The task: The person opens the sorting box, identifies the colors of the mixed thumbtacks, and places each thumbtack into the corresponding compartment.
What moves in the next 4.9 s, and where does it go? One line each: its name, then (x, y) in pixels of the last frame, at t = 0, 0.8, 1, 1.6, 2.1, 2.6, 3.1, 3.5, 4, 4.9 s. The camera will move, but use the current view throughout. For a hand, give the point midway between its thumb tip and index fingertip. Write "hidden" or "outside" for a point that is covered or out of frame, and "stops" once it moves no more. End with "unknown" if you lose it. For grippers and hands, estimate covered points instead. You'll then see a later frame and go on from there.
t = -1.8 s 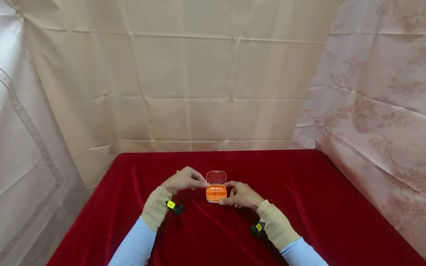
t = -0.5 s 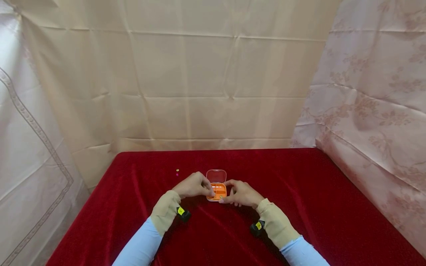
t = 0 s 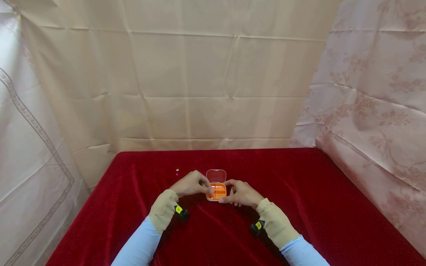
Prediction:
pink thumbtack: (177, 174) (177, 174) (177, 174) (177, 174) (177, 174) hidden hidden hidden hidden (174, 161)
left hand: (212, 192) (185, 169) (179, 168) (176, 169) (177, 171) (179, 175) (181, 174) (179, 175) (178, 172) (175, 161)

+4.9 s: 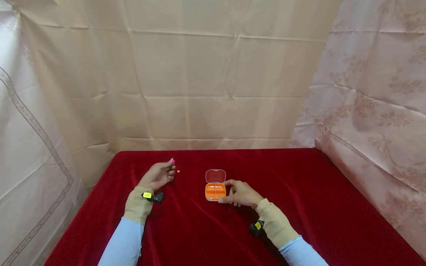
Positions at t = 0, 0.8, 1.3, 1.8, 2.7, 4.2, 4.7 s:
pink thumbtack: (173, 161) (184, 165) (194, 171) (202, 177) (211, 182) hidden hidden
left hand: (174, 161) (186, 166) (195, 172) (202, 176) (211, 183) (211, 184) (195, 165)

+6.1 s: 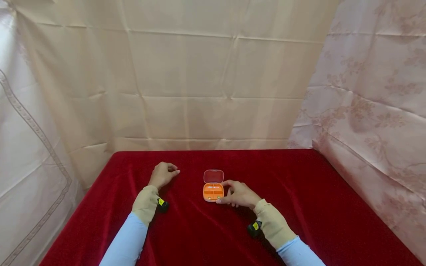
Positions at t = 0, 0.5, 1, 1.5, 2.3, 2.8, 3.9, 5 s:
yellow thumbtack: hidden (176, 173) (175, 162) (166, 157) (189, 168) (197, 174) (216, 184) hidden
left hand: (179, 170) (176, 174) (177, 163) (166, 157) (189, 170) (198, 175) (216, 184) (210, 168)

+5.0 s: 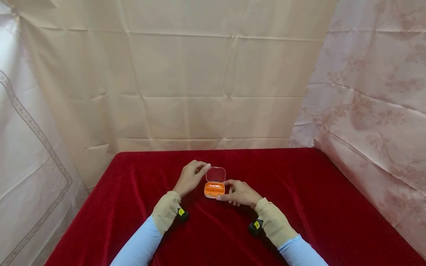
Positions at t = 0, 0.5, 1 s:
left hand: (211, 168) (213, 173) (211, 183)

